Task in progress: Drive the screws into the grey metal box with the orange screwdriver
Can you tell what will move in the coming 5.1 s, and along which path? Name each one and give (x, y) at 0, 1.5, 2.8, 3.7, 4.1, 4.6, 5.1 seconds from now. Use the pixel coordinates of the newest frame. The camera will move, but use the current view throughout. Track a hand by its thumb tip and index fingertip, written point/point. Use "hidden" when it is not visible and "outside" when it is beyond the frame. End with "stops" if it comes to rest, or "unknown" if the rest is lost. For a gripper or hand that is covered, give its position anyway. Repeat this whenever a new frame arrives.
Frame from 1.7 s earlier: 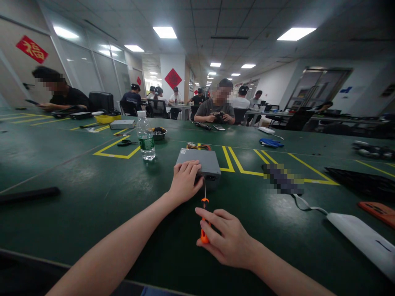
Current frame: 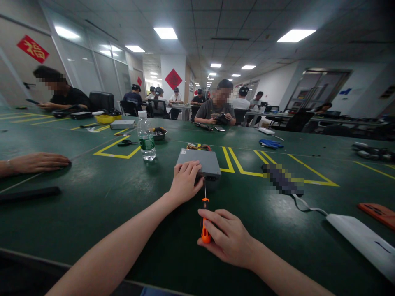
orange and black screwdriver: (206, 211) (207, 210) (210, 208) (212, 208) (219, 209) (235, 211) (233, 209)
right hand: (203, 242)/(203, 228) (205, 240)/(203, 227) (216, 236)/(207, 216) (213, 238)/(209, 214) (212, 223)/(218, 217) (231, 215)/(230, 218) (230, 213)/(228, 216)

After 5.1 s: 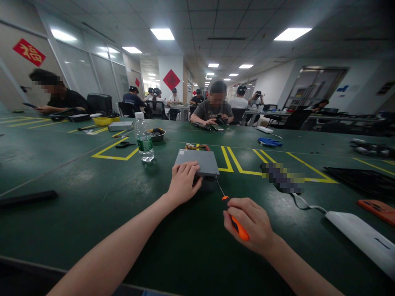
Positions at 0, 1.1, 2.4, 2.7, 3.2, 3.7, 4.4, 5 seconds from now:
orange and black screwdriver: (231, 209) (223, 211) (228, 211) (223, 210) (222, 211) (222, 210) (223, 210) (229, 210)
right hand: (228, 213)/(226, 216) (218, 216)/(217, 220) (226, 230)/(227, 226) (225, 242)/(216, 219) (220, 240)/(221, 226) (222, 240)/(218, 225) (223, 237)/(223, 221) (226, 229)/(228, 224)

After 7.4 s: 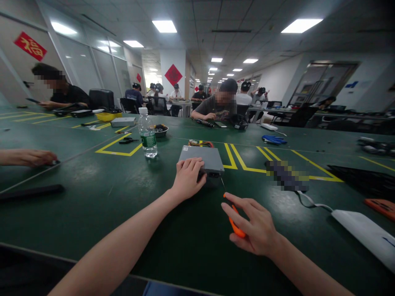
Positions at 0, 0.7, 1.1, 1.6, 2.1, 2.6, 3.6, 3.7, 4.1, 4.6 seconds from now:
orange and black screwdriver: (231, 206) (232, 206) (230, 205) (227, 206) (217, 206) (215, 207) (213, 206) (211, 206) (211, 204) (214, 202)
right hand: (231, 237)/(222, 209) (232, 231)/(231, 214) (235, 234)/(223, 212) (228, 237)/(228, 218) (219, 240)/(217, 217) (217, 241)/(215, 218) (218, 240)/(207, 218) (215, 239)/(209, 218) (218, 237)/(204, 219) (214, 232)/(211, 217)

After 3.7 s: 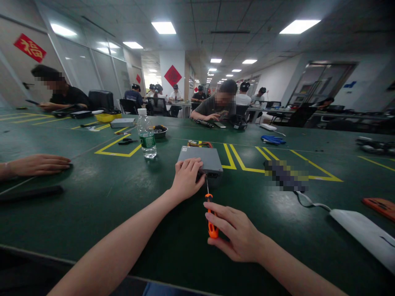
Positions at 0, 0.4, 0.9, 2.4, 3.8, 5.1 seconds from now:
right hand: (213, 239)/(207, 219) (216, 237)/(203, 219) (212, 232)/(210, 217) (208, 233)/(207, 222) (214, 234)/(212, 216) (211, 233)/(203, 220)

